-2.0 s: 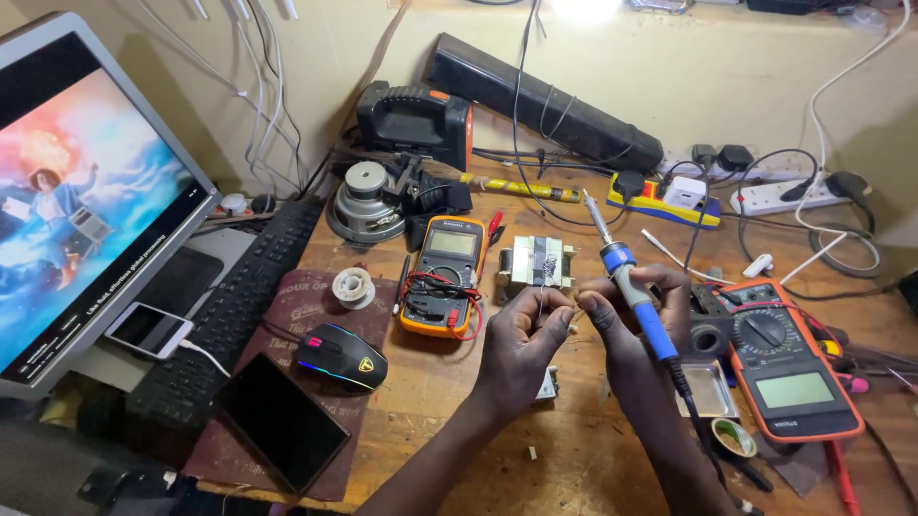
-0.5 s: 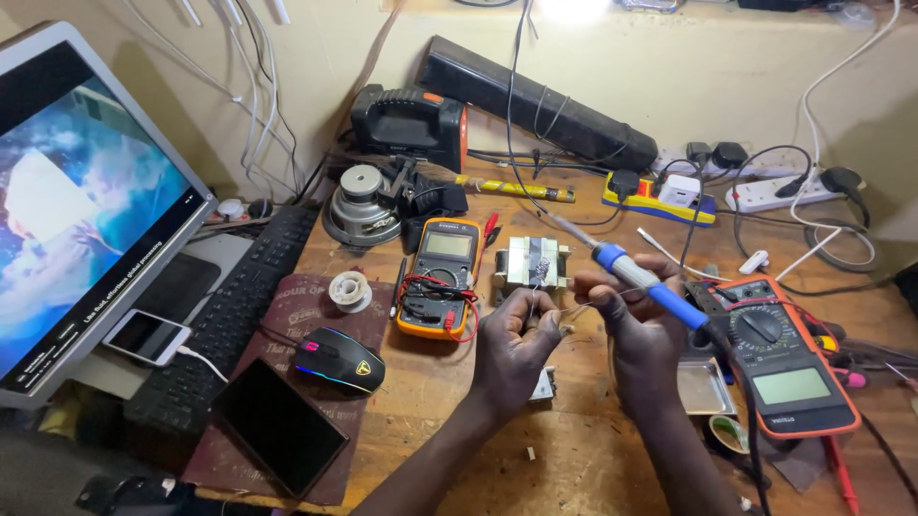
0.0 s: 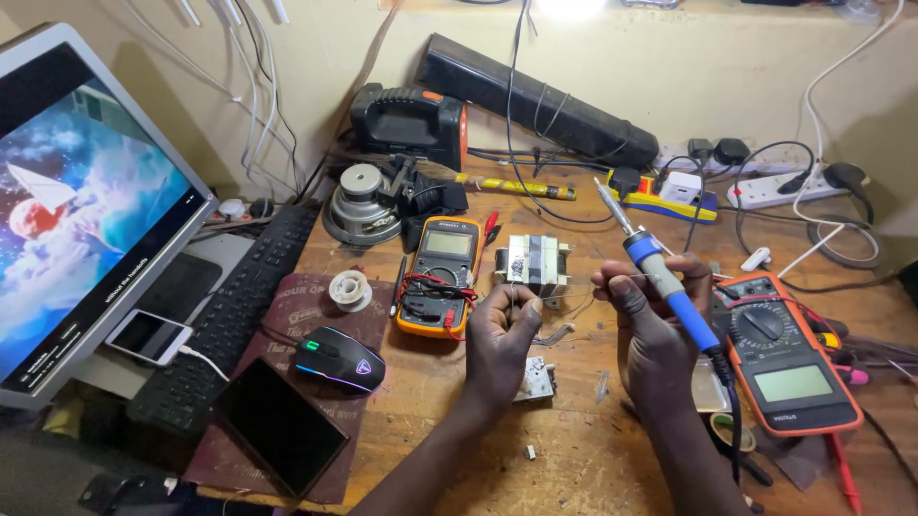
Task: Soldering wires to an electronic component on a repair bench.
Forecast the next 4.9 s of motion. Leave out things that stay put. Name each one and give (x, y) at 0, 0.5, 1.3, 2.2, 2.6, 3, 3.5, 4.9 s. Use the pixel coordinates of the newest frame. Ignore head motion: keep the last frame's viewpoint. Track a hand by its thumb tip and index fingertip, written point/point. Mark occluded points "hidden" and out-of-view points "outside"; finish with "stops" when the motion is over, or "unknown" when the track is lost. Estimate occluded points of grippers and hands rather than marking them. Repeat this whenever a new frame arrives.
blue soldering iron: (658, 272) (608, 284) (611, 287) (608, 282) (614, 283) (626, 278) (619, 281) (613, 285)
short thin copper wire: (591, 298) (573, 287) (577, 297) (559, 284) (565, 285) (573, 293) stops
left hand: (535, 302)/(540, 303) (584, 291)/(582, 283) (569, 298)/(569, 301) (537, 263)/(543, 269) (524, 266)/(554, 268) (561, 300)/(568, 292) (562, 290)/(571, 290) (568, 298)/(565, 317)
right hand: (619, 279)/(668, 261) (581, 294)/(617, 274) (574, 305)/(611, 283) (565, 299)/(607, 273) (570, 295)/(615, 275) (589, 287)/(634, 270) (582, 295)/(628, 273) (583, 296)/(618, 281)

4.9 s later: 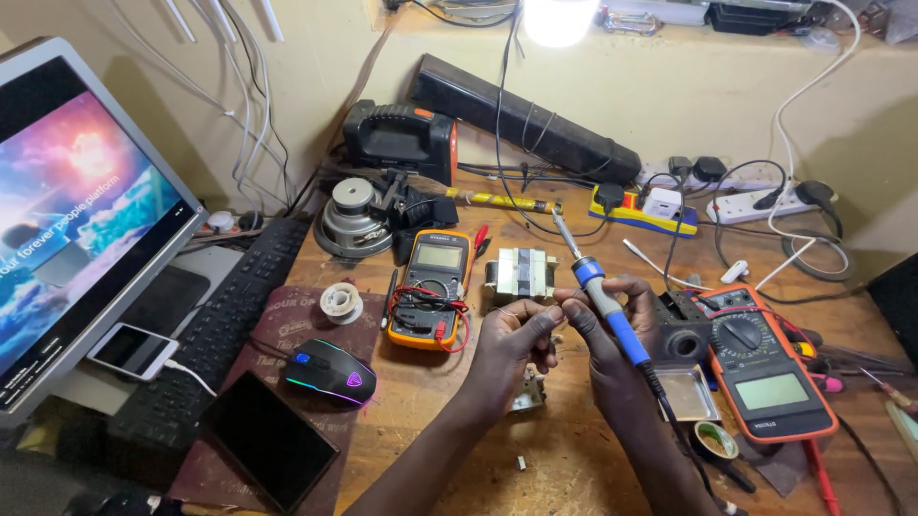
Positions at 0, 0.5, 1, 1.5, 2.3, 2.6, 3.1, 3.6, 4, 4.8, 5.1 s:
blue soldering iron: (601, 295) (625, 288) (591, 296) (601, 291) (627, 283) (633, 282) (602, 290) (570, 298) (562, 303) (574, 299) (595, 294)
short thin copper wire: (561, 305) (576, 309) (555, 317) (564, 316) (577, 304) (581, 306) (568, 315) (535, 307) (531, 314) (541, 308) (555, 303)
solder wire with coiled end: hidden hidden hidden (536, 316) (470, 280) (453, 297) (456, 281) (521, 305) (514, 303) (530, 303) (529, 296)
small silver metal module: (526, 393) (498, 397) stops
left hand: (558, 309)/(555, 327) (528, 350)/(506, 381) (527, 354)/(523, 343) (546, 326)/(542, 307) (472, 264)/(475, 283) (463, 278)/(452, 294) (470, 264)/(443, 260) (514, 296)/(530, 299) (511, 287)/(509, 284) (531, 308)/(546, 287) (527, 314)/(531, 274)
right hand: (573, 306)/(605, 292) (594, 289)/(631, 278) (562, 302)/(589, 286) (577, 296)/(597, 284) (601, 292)/(623, 278) (610, 293)/(631, 279) (576, 299)/(598, 283) (551, 305)/(568, 289) (543, 311)/(560, 293) (549, 305)/(574, 287) (564, 299)/(593, 281)

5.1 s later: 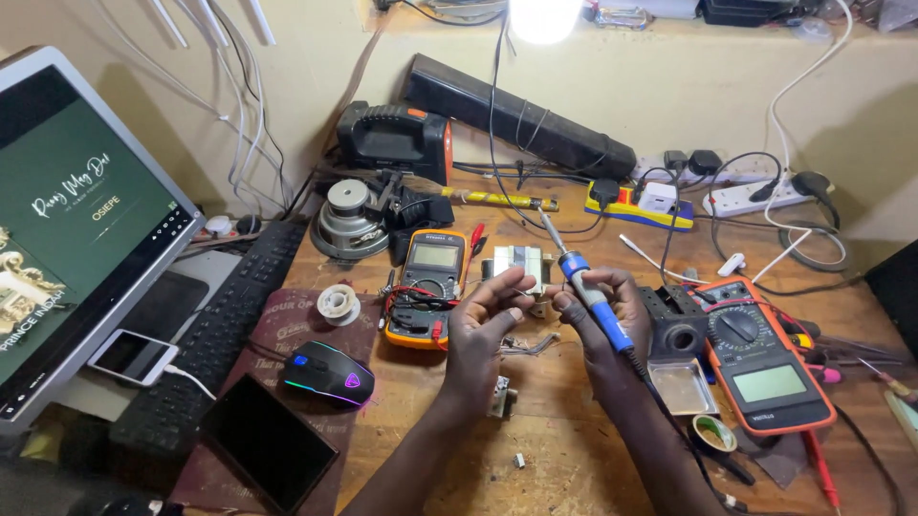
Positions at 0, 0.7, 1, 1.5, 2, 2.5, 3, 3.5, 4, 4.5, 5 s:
blue soldering iron: (587, 290) (581, 292) (573, 295) (589, 281) (590, 284) (599, 287) (599, 281) (600, 283) (596, 279) (591, 284) (607, 283)
short thin copper wire: (546, 300) (545, 305) (537, 308) (544, 311) (545, 305) (547, 307) (545, 306) (543, 311) (547, 322) (542, 316) (549, 318)
solder wire with coiled end: (521, 292) (523, 297) (514, 297) (511, 303) (518, 304) (521, 313) (507, 294) (484, 301) (443, 365) (411, 384) (401, 385)
left hand: (519, 311)/(523, 271) (522, 303)/(534, 316) (511, 284)/(527, 289) (490, 279)/(521, 280) (495, 287)/(528, 291) (506, 289)/(536, 300) (503, 283)/(526, 288) (516, 297)/(534, 295) (536, 316)/(539, 304) (534, 315)/(535, 335) (552, 336)/(538, 285)
right hand: (556, 295)/(584, 276) (553, 297)/(579, 279) (547, 304)/(572, 288) (555, 302)/(593, 266) (559, 298)/(592, 269) (563, 297)/(605, 273) (549, 311)/(602, 268) (554, 308)/(607, 270) (558, 311)/(602, 267) (548, 316)/(586, 276) (564, 299)/(606, 268)

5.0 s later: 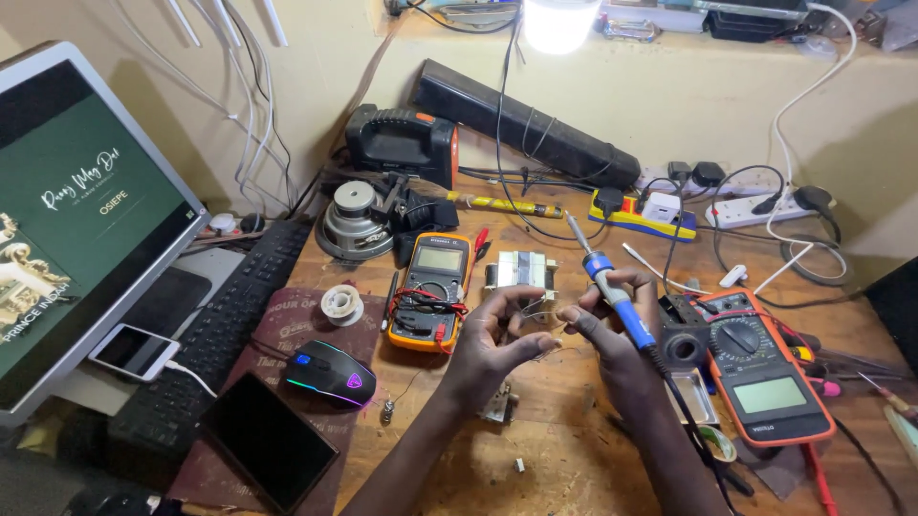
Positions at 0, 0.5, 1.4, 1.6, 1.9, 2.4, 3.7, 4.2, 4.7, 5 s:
blue soldering iron: (612, 291) (586, 298) (596, 290) (582, 293) (579, 303) (577, 307) (590, 302) (577, 307) (560, 311) (569, 317)
short thin copper wire: (554, 324) (535, 324) (546, 312) (546, 314) (541, 319) (538, 319) (539, 320) (533, 319) (524, 310) (525, 311)
solder wire with coiled end: (406, 387) (393, 389) (392, 388) (391, 388) (394, 388) (389, 389) (389, 389) (389, 387) (382, 393) (383, 394)
left hand: (557, 342)/(544, 291) (533, 313)/(529, 316) (529, 305)/(538, 303) (531, 305)/(538, 304) (535, 312)/(546, 303) (540, 314)/(542, 314) (512, 306)/(533, 299) (511, 297)/(515, 306) (498, 295)/(491, 308) (507, 299)/(504, 311)
right hand: (569, 305)/(611, 276) (547, 319)/(588, 289) (557, 319)/(593, 281) (547, 329)/(582, 287) (548, 322)/(580, 298) (543, 326)/(580, 303) (559, 314)/(588, 293) (546, 327)/(574, 299) (515, 339)/(554, 307) (533, 326)/(565, 314)

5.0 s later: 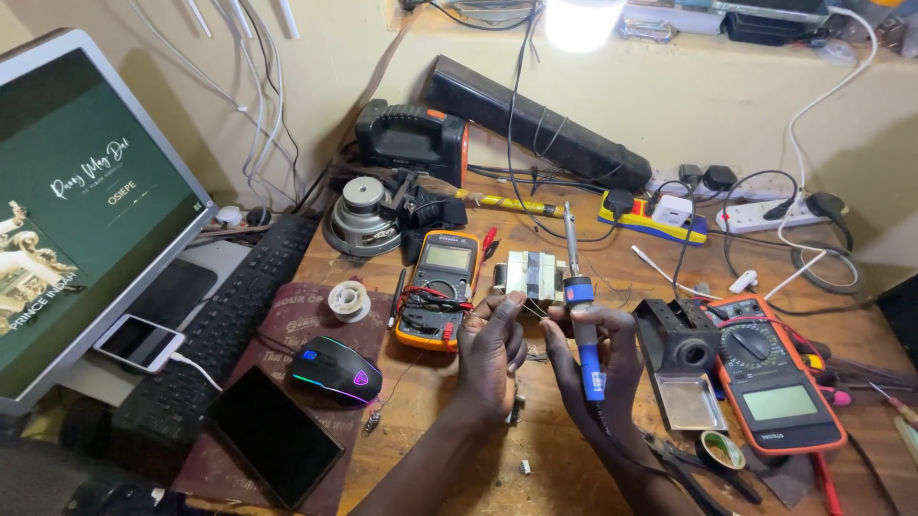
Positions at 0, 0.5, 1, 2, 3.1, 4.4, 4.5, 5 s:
blue soldering iron: (584, 318) (603, 308) (594, 310) (556, 332) (611, 305) stops
short thin copper wire: (538, 311) (558, 315) (554, 315) hidden (552, 317) (552, 323) (552, 321) (544, 315)
solder wire with coiled end: (392, 391) (406, 388) (420, 385) (421, 381) (417, 365) (417, 372) (415, 372) (407, 374)
left hand: (519, 298)/(515, 310) (503, 298)/(526, 275) (523, 310)/(548, 283) (517, 307)/(529, 274) (534, 306)/(539, 307) (540, 314)/(551, 312) (538, 311)/(548, 306) (524, 298)/(539, 297)
right hand: (546, 327)/(580, 316) (568, 313)/(601, 300) (563, 318)/(587, 298) (527, 351)/(552, 329) (570, 319)/(609, 297) (555, 324)/(602, 297) stops

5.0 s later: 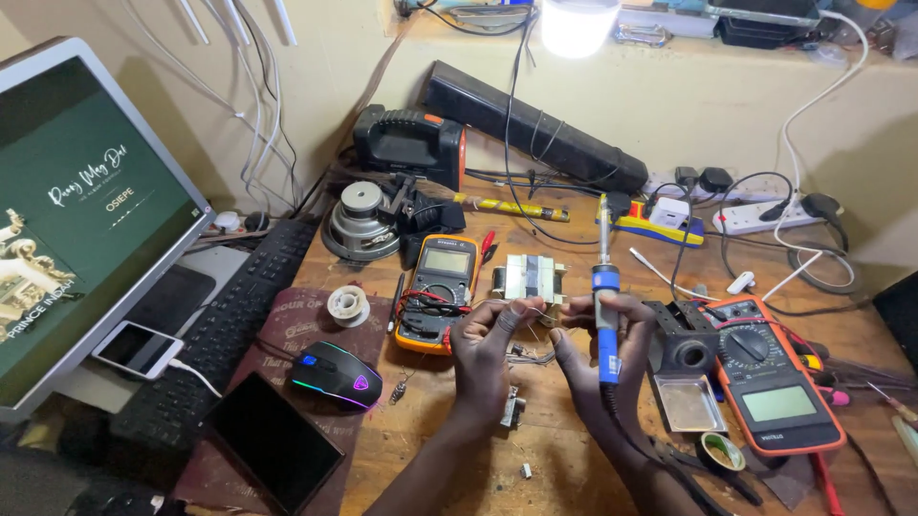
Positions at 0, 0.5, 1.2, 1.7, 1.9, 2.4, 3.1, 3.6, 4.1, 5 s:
blue soldering iron: (607, 308) (592, 317) (651, 342) (653, 346) (652, 346) (654, 347) stops
short thin copper wire: (542, 318) (549, 321) (517, 317) (513, 317) (513, 318) (516, 318) (517, 317) hidden hidden hidden
left hand: (522, 301)/(537, 300) (543, 314)/(551, 310) (510, 288)/(523, 290) (507, 282)/(515, 284) (511, 284)/(519, 282) (515, 286)/(523, 282) (520, 286)/(524, 290) (522, 290)/(524, 285) stops
right hand: (556, 334)/(605, 303) (552, 326)/(591, 313) (654, 339)/(646, 333) (657, 343)/(648, 340) (657, 345)/(649, 341) (657, 344)/(649, 340) (663, 344)/(652, 342) (662, 343)/(652, 344) (671, 343)/(664, 343) (666, 343)/(656, 344)

